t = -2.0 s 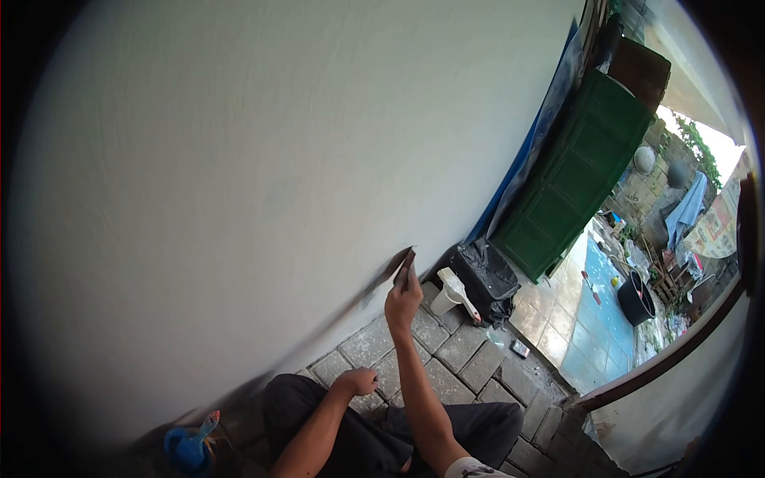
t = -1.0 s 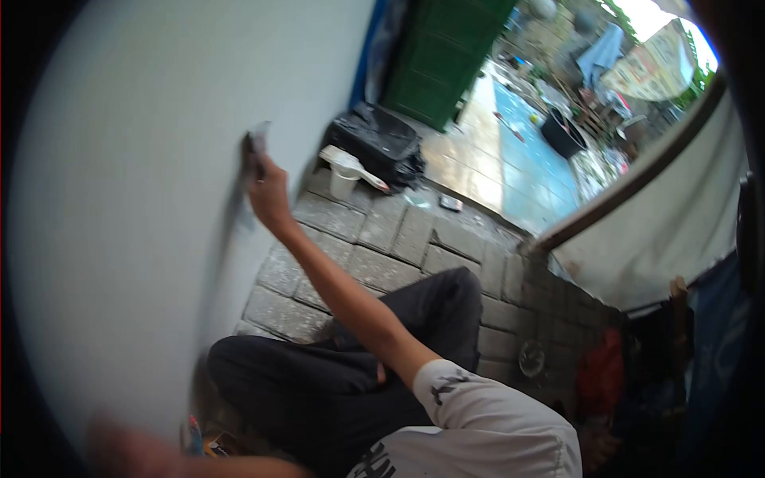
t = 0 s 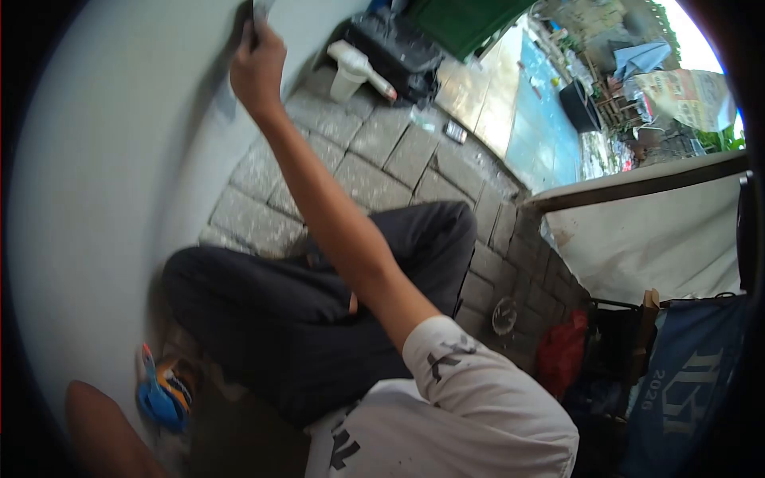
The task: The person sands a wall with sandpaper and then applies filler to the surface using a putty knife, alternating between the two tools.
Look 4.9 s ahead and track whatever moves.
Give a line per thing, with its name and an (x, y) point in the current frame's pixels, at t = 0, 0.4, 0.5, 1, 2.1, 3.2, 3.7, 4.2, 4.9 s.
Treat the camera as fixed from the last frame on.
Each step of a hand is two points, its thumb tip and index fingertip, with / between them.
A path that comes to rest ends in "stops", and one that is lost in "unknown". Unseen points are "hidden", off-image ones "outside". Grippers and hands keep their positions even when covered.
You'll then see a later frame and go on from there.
folded reddish-brown sandpaper: (258, 14) (257, 14) (256, 13) (254, 12) (254, 17) (265, 30) (261, 37) stops
right hand: (250, 24)/(251, 19) (248, 22)/(258, 4) (249, 26)/(252, 14) (250, 20)/(247, 31) (252, 27)/(247, 25) (251, 43)/(261, 20) (253, 56)/(263, 29) (246, 51)/(262, 21) (248, 46)/(258, 26)

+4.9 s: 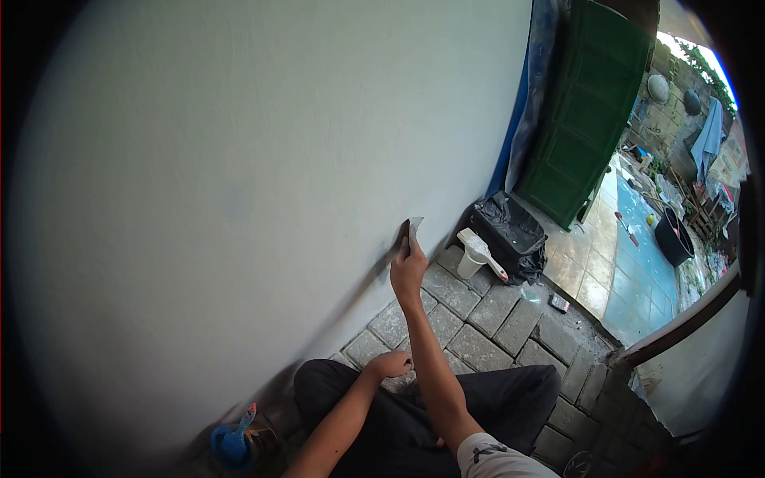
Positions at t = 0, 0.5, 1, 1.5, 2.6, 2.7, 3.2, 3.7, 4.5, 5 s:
folded reddish-brown sandpaper: (411, 231) (407, 235) (404, 231) (392, 232) (412, 334) (406, 338) stops
left hand: (409, 365)/(409, 363) (410, 365)/(412, 361) (417, 370)/(419, 360) (413, 366)/(411, 361) (402, 336)/(395, 332) stops
right hand: (405, 238)/(411, 223) (404, 246)/(409, 232) (394, 244)/(403, 223) (393, 249)/(397, 229) (393, 313)/(410, 289) (378, 307)/(396, 281) (371, 308)/(391, 279) (379, 308)/(392, 279) (383, 288)/(398, 270) (369, 286)/(391, 265)

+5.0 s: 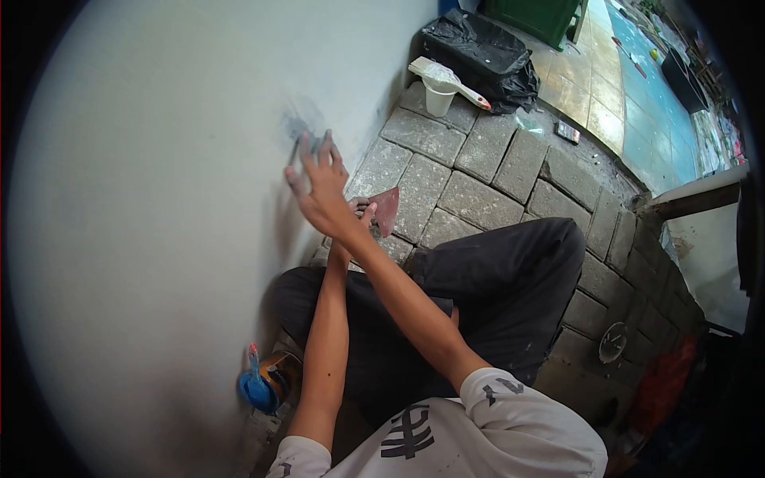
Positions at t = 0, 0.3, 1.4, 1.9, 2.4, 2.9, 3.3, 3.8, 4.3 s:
right hand: (287, 174)/(311, 135) (393, 159)/(345, 148) (376, 157)/(388, 128) (282, 176)/(312, 131) (276, 174)/(305, 130) (306, 163)/(334, 140) (298, 156)/(328, 127) (260, 156)/(296, 113) (262, 157)/(304, 114)

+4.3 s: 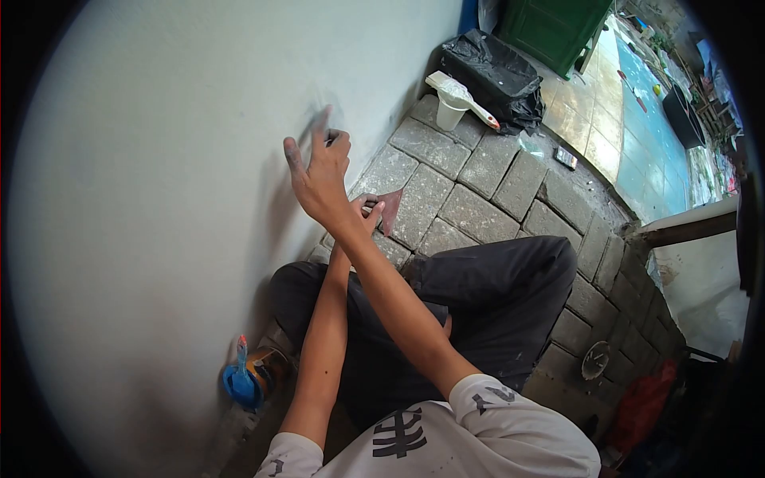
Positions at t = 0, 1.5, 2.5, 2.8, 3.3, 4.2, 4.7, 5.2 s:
folded reddish-brown sandpaper: (390, 209) (395, 215) (391, 210) (385, 210) (390, 203) (413, 183) (359, 147) (365, 148)
left hand: (383, 203)/(377, 201) (381, 207)/(375, 204) (382, 210)/(374, 204) (373, 206)/(365, 203) (378, 199)/(373, 195) (375, 210)/(373, 211) (377, 221)/(374, 224) (378, 219)/(374, 222)
right hand: (285, 143)/(331, 108) (328, 155)/(352, 150) (346, 160)/(363, 146) (425, 179)/(423, 186) (423, 184)/(416, 198) (410, 183)/(406, 194) (350, 155)/(361, 142) (353, 158)/(360, 149)

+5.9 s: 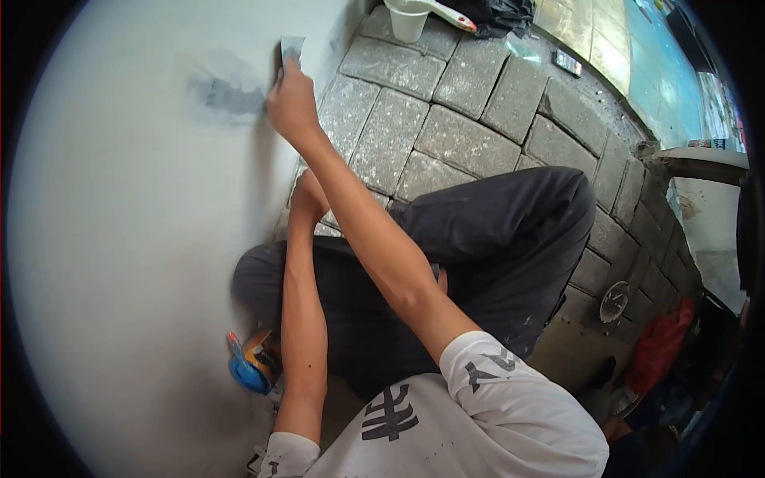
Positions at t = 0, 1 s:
folded reddish-brown sandpaper: (292, 54) (309, 52)
right hand: (283, 85)/(290, 63) (293, 67)/(302, 49)

